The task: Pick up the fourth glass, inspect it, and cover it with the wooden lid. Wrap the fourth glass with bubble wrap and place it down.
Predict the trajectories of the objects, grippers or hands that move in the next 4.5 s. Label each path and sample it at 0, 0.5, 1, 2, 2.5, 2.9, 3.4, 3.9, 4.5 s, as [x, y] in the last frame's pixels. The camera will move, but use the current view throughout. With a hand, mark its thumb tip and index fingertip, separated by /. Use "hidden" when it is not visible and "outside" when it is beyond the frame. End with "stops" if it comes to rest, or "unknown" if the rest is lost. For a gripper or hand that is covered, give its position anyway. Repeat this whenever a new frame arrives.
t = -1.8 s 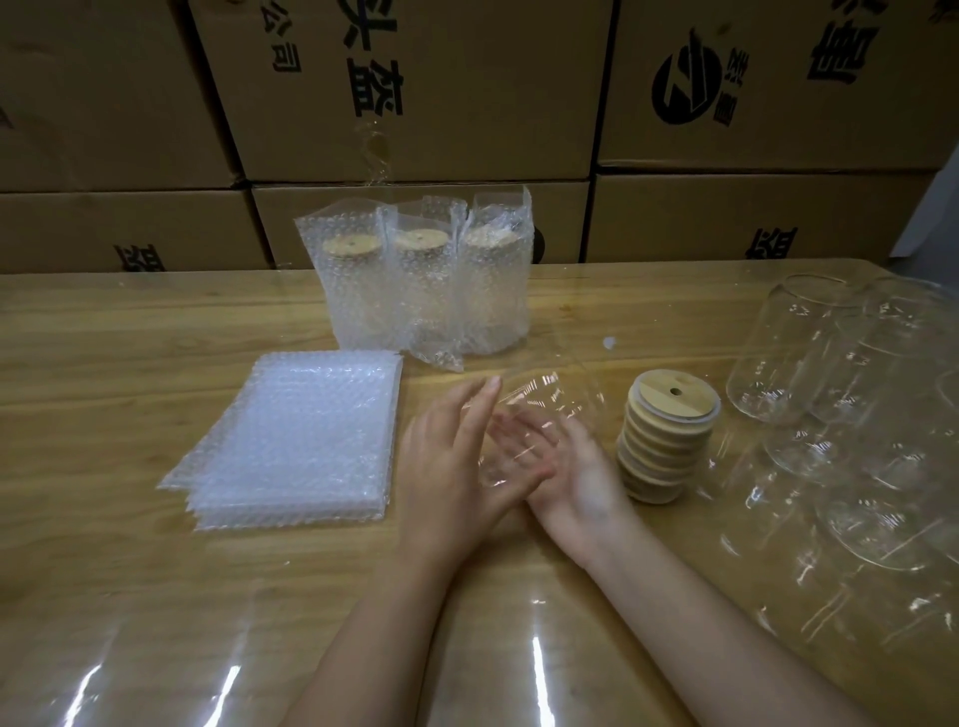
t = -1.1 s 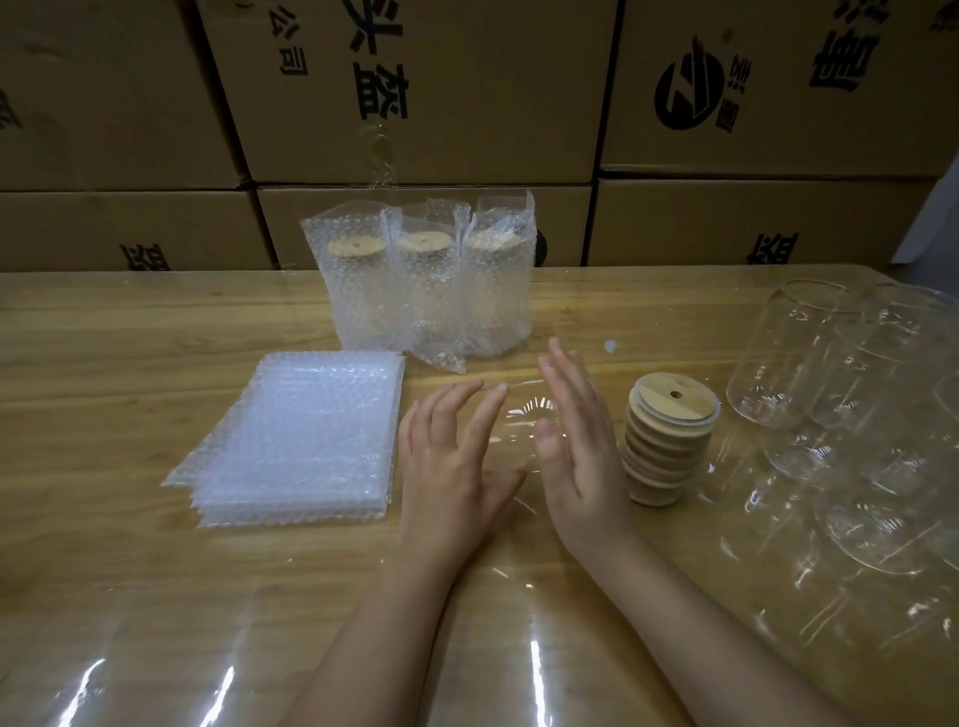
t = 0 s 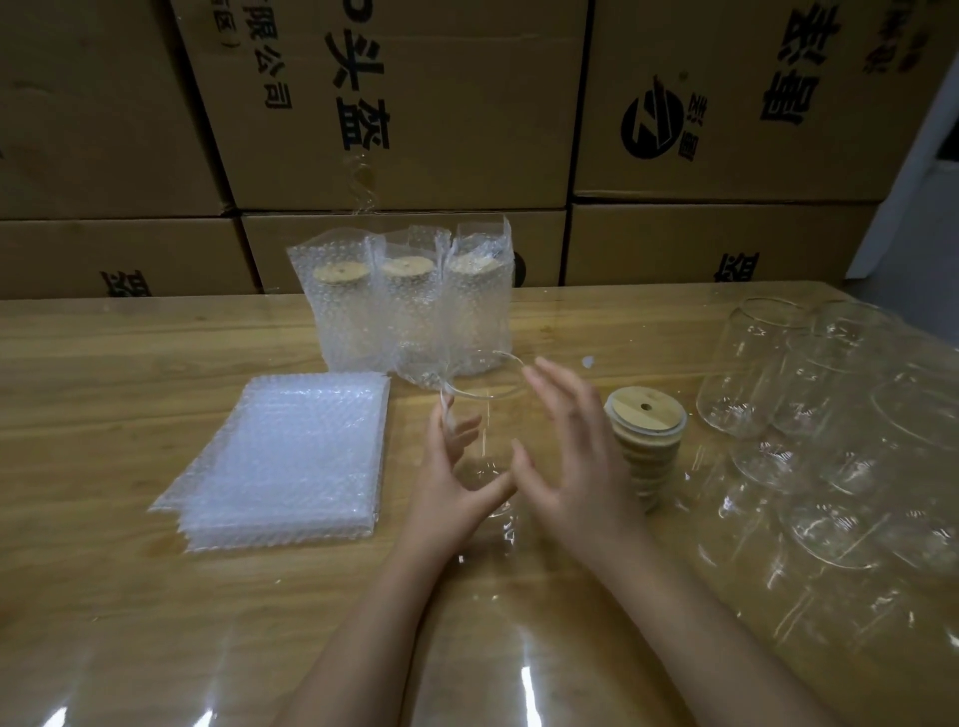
round wooden lid: [646, 409] [639, 423] [544, 339] [483, 372] [505, 369] [501, 374] [487, 372] [490, 372] [478, 364]
bubble wrap pouch: [288, 448] [288, 448] [288, 448] [288, 448] [288, 448] [288, 448] [281, 449] [294, 444] [328, 332]
left hand: [527, 474]/[458, 391] [528, 471]/[458, 394] [531, 472]/[460, 390] [483, 437]/[468, 394] [538, 359]/[523, 337] [540, 369]/[543, 357] [381, 460]/[344, 432] [333, 441]/[324, 450] [281, 322]/[287, 328]
right hand: [516, 437]/[525, 363] [655, 488]/[637, 423] [544, 338]/[558, 307] [505, 353]/[471, 347] unknown

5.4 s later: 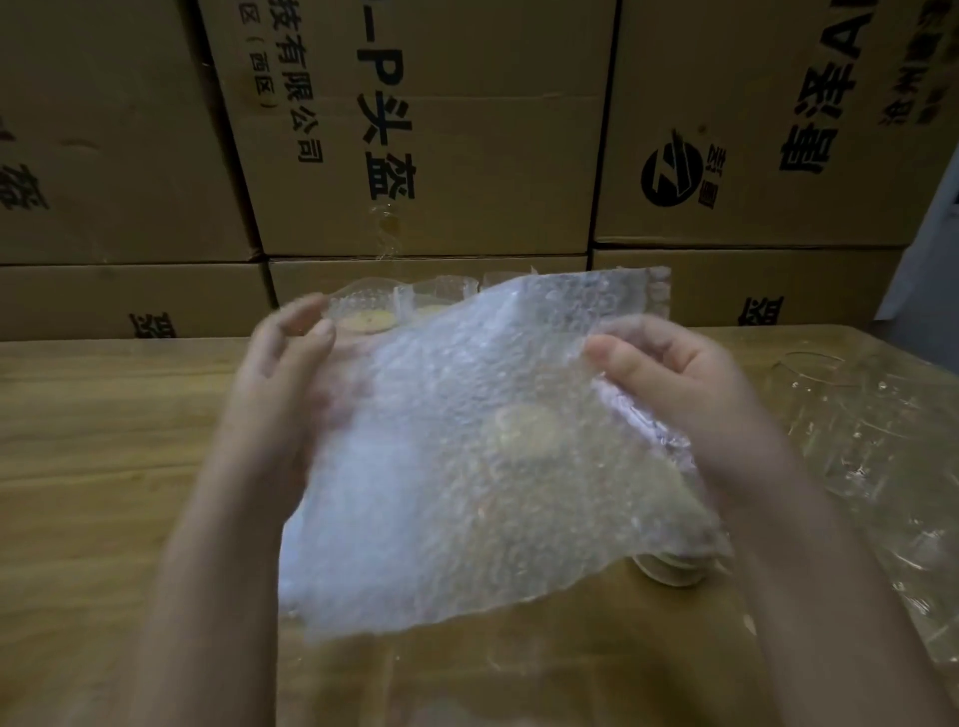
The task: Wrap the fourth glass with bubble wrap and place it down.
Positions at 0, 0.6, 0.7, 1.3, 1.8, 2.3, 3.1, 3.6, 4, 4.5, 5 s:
bubble wrap pouch: [494, 450] [482, 346] [488, 335] [495, 410] [501, 369] [430, 486] [446, 464] [422, 399] [465, 410] [485, 414] [504, 418]
left hand: [334, 328]/[345, 300] [337, 333]/[339, 327] [306, 317]/[305, 301] [334, 432]/[361, 440] [405, 378]/[415, 375] [409, 408]/[427, 406] [435, 405]/[456, 424] [340, 347]/[343, 383] [466, 356]/[450, 381] unknown
right hand: [582, 341]/[576, 350] [626, 341]/[617, 337] [644, 316]/[642, 312] [609, 379]/[604, 365] [556, 355]/[524, 309] [476, 401]/[457, 425] [488, 383]/[451, 328] [557, 357]/[536, 319] [494, 385]/[442, 339] unknown

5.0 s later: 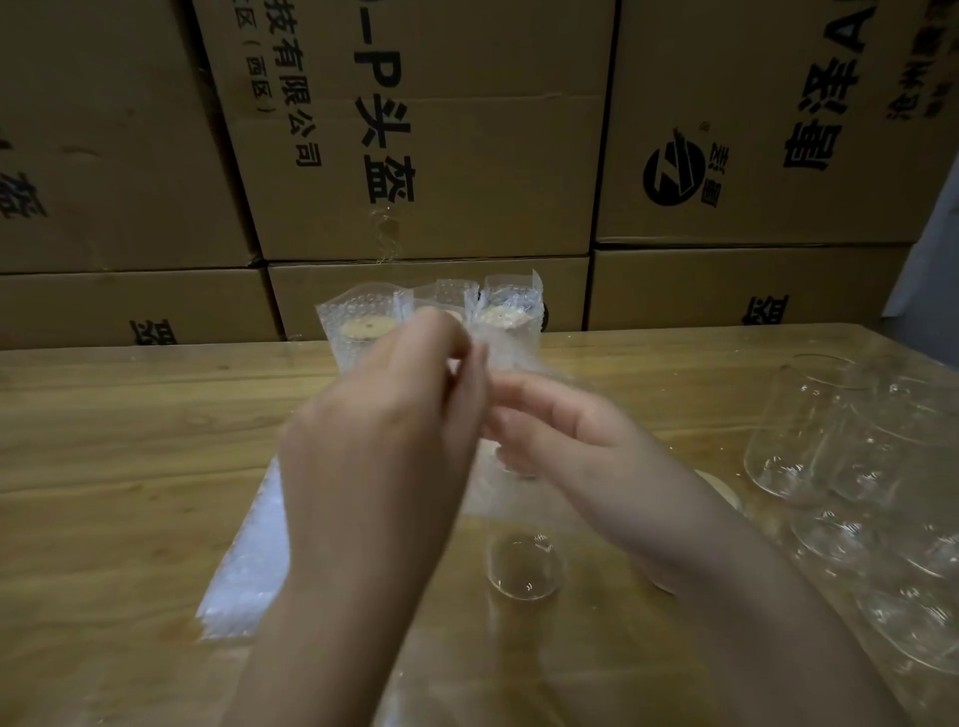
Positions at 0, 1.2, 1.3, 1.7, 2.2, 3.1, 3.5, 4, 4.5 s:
clear drinking glass: [524, 532] [543, 464] [581, 384] [597, 280] [566, 373] [518, 494] [518, 509] [518, 514] [503, 513]
round wooden lid: hidden [567, 405] [626, 343] [763, 252] [624, 312] [523, 418] [522, 437] [522, 441] [507, 441]
bubble wrap pouch: [506, 442] [438, 427] [448, 426] [492, 439] [496, 440] [507, 513] [511, 521] [515, 509] [499, 498]
left hand: [478, 343]/[464, 375] [374, 400]/[399, 372] [385, 396]/[409, 380] [460, 410]/[465, 391] [468, 397]/[483, 373] [483, 425]/[501, 372] [540, 484]/[517, 479] [499, 488]/[499, 488] [429, 406]/[425, 412]
right hand: [477, 399]/[441, 366] [528, 476]/[565, 403] [568, 405]/[630, 339] [694, 283]/[756, 239] [555, 405]/[630, 304] [487, 484]/[518, 415] [505, 458]/[513, 396] [579, 397]/[563, 373] [587, 381]/[562, 373]

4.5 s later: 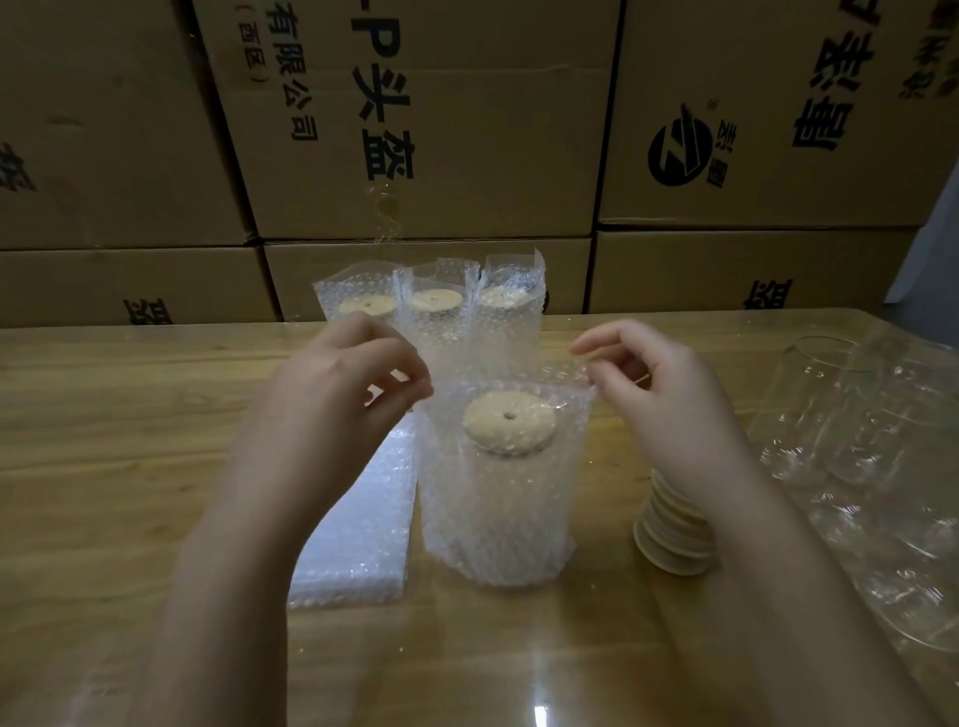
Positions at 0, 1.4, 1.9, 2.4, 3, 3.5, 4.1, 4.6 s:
clear drinking glass: [505, 492] [506, 468] [500, 465] [507, 467] [508, 466] [510, 469] [520, 457] [638, 326]
round wooden lid: [508, 420] [510, 396] [499, 401] [511, 400] [510, 398] [508, 400] [529, 384] [671, 259]
bubble wrap pouch: [501, 477] [504, 453] [499, 455] [505, 454] [508, 453] [503, 445] [520, 441] [642, 302]
left hand: [430, 384]/[425, 390] [422, 371]/[421, 372] [415, 379]/[416, 380] [436, 385]/[424, 387] [405, 383]/[449, 403] [496, 471]/[481, 436] [446, 459]/[458, 440] [479, 460]/[479, 452]
right hand: [591, 359]/[566, 351] [596, 352]/[579, 357] [578, 364]/[564, 365] [585, 364]/[581, 363] [549, 467]/[554, 351] [494, 462]/[524, 380] [497, 467]/[521, 386] [616, 301]/[668, 270]

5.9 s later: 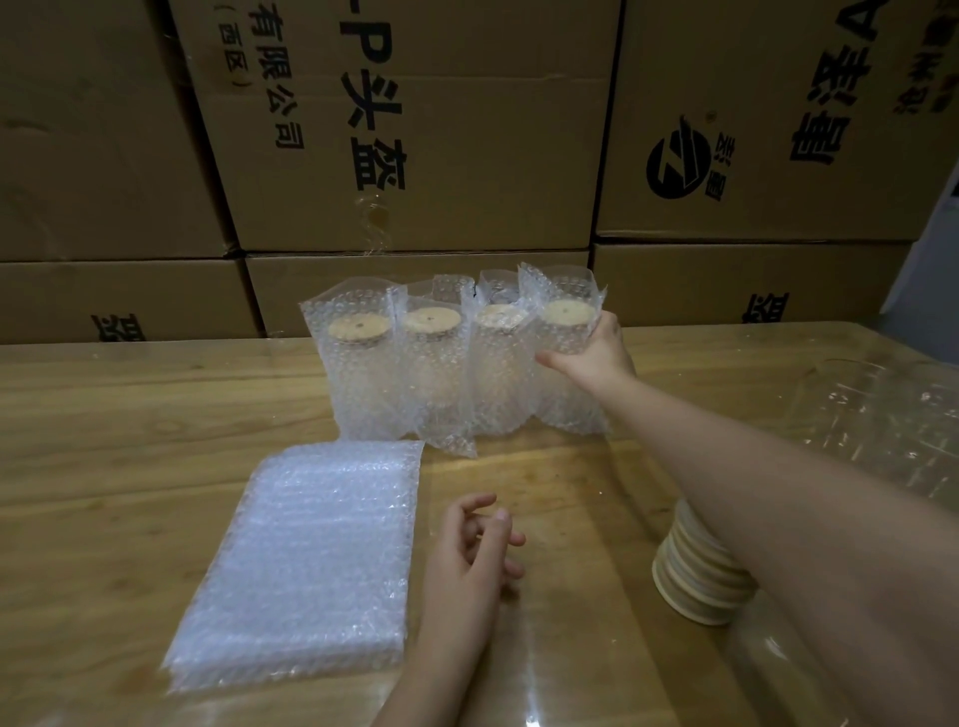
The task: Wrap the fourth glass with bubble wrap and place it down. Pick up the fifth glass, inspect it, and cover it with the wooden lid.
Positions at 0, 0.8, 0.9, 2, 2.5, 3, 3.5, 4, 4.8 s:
clear drinking glass: [832, 420] [832, 420] [832, 420] [832, 420] [823, 437] [720, 317] [504, 481] [490, 476] [521, 489]
left hand: [507, 508]/[502, 497] [484, 517]/[502, 523] [481, 520]/[500, 526] [511, 554]/[525, 578] [512, 555]/[525, 581] [496, 526]/[521, 541] [435, 484]/[493, 491] [412, 486]/[482, 506] [452, 495]/[487, 498]
right hand: [535, 350]/[592, 317] [592, 345]/[617, 327] [601, 338]/[616, 316] [673, 460]/[671, 473] [795, 407]/[781, 414] [717, 308]/[693, 343] [544, 480]/[550, 494] [537, 472]/[526, 381] [528, 450]/[516, 379]

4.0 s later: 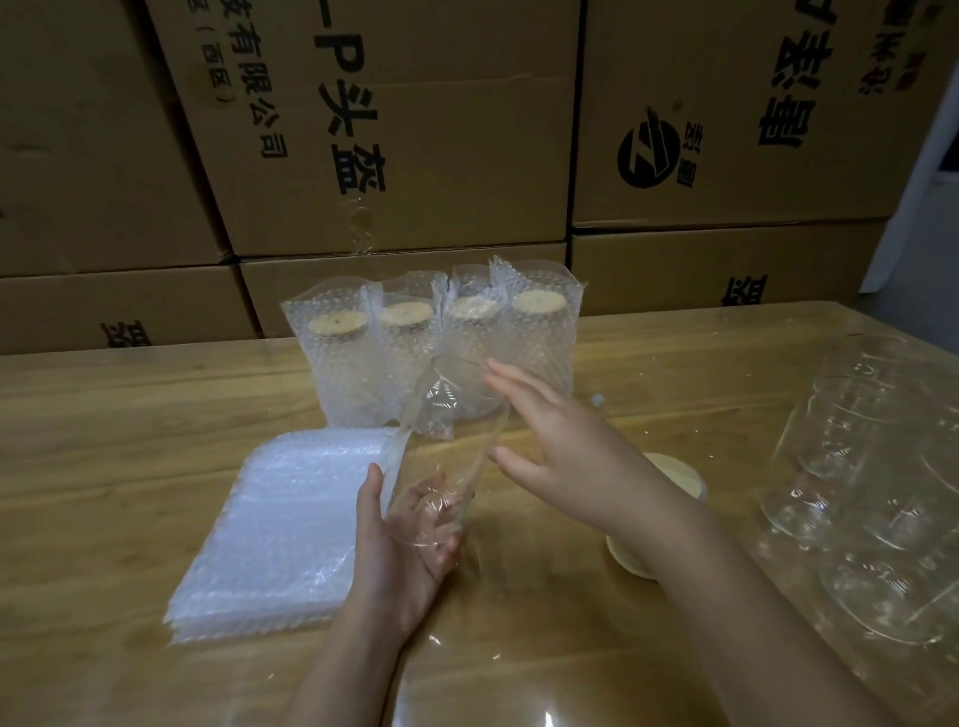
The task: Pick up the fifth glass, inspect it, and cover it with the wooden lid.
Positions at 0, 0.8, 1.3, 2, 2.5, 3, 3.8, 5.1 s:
clear drinking glass: [447, 450] [473, 460] [465, 467] [475, 473] [427, 454] [441, 446] [482, 486] [476, 479]
left hand: [379, 461]/[447, 479] [413, 467]/[451, 473] [394, 469]/[460, 485] [402, 467]/[460, 473] [374, 465]/[445, 477] [382, 457]/[435, 462] [423, 473]/[475, 472] [405, 470]/[433, 451]
right hand: [483, 443]/[475, 363] [472, 423]/[463, 362] [461, 437]/[470, 359] [463, 429]/[502, 460] [459, 420]/[450, 367] [447, 441]/[471, 360] [468, 475]/[484, 393] [468, 422]/[510, 405]

